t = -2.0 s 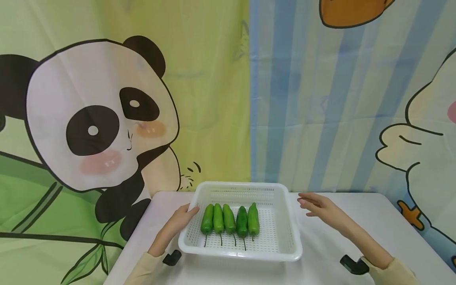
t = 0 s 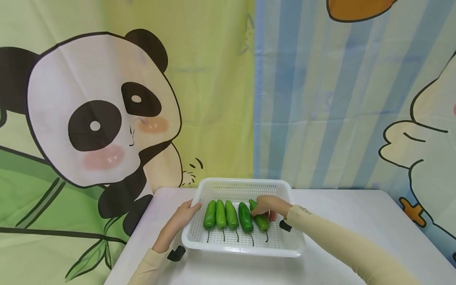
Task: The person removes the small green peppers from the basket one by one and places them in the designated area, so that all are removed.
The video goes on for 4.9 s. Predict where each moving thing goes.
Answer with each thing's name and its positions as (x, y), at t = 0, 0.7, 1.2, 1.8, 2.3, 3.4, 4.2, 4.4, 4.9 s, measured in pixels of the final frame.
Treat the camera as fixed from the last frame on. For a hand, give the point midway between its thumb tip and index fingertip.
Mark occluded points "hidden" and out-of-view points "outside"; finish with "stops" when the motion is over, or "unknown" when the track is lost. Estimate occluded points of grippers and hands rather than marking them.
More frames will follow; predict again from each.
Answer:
light green pepper: (260, 217) (261, 212) (262, 203) (274, 194) (291, 191) (315, 214) (318, 217) stops
right hand: (255, 216) (257, 210) (256, 201) (267, 191) (283, 189) (310, 211) (312, 212) (313, 212) (314, 205)

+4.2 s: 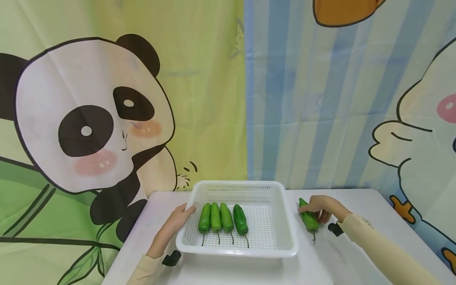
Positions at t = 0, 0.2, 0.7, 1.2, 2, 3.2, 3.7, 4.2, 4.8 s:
right hand: (305, 212) (306, 212) (307, 205) (303, 194) (285, 189) (250, 204) (240, 215) (236, 220) (235, 218)

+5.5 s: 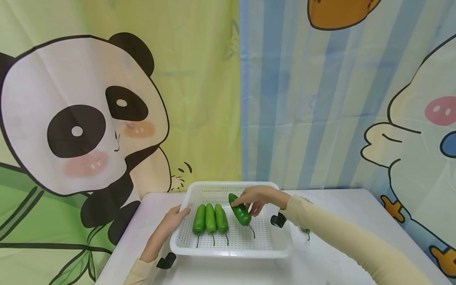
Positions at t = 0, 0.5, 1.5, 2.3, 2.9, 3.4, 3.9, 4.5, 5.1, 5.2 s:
dark green pepper: (240, 210) (255, 203) (300, 199) (317, 210) (317, 216) stops
right hand: (233, 209) (248, 199) (293, 197) (313, 207) (315, 213) (316, 211) (315, 197) (288, 186) (256, 190) (252, 192)

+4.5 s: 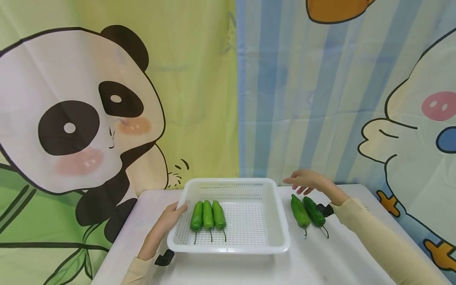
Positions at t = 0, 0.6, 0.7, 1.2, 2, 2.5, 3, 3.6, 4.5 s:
light green pepper: (219, 215) (219, 215) (219, 215) (219, 215) (222, 217) (224, 217) (231, 213) (240, 202) (276, 190)
right hand: (286, 183) (254, 187) (249, 189) (230, 206) (218, 215) (219, 216) (226, 211) (235, 201) (270, 189)

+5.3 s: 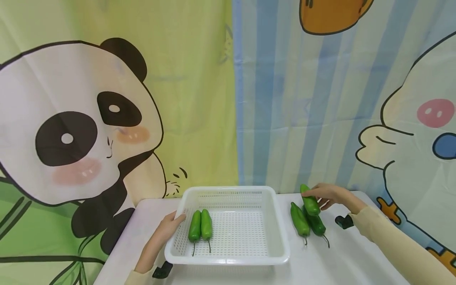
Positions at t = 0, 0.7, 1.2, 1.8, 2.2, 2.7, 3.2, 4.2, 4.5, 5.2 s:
light green pepper: (309, 201) (327, 213) stops
right hand: (305, 200) (322, 211) (322, 214) (322, 213) (323, 203) (310, 195) (285, 192) (237, 220) (231, 225) (213, 223)

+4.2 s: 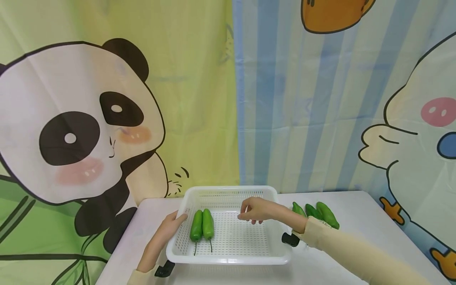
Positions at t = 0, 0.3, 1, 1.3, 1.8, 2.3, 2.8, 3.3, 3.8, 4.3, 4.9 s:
light green pepper: (208, 224) (208, 224) (208, 224) (208, 224) (212, 227) (214, 226) (219, 225) (225, 221) (247, 217) (273, 207) (307, 201)
right hand: (238, 219) (232, 224) (214, 223) (210, 223) (207, 225) (209, 225) (215, 225) (222, 222) (242, 216) (268, 205) (301, 198)

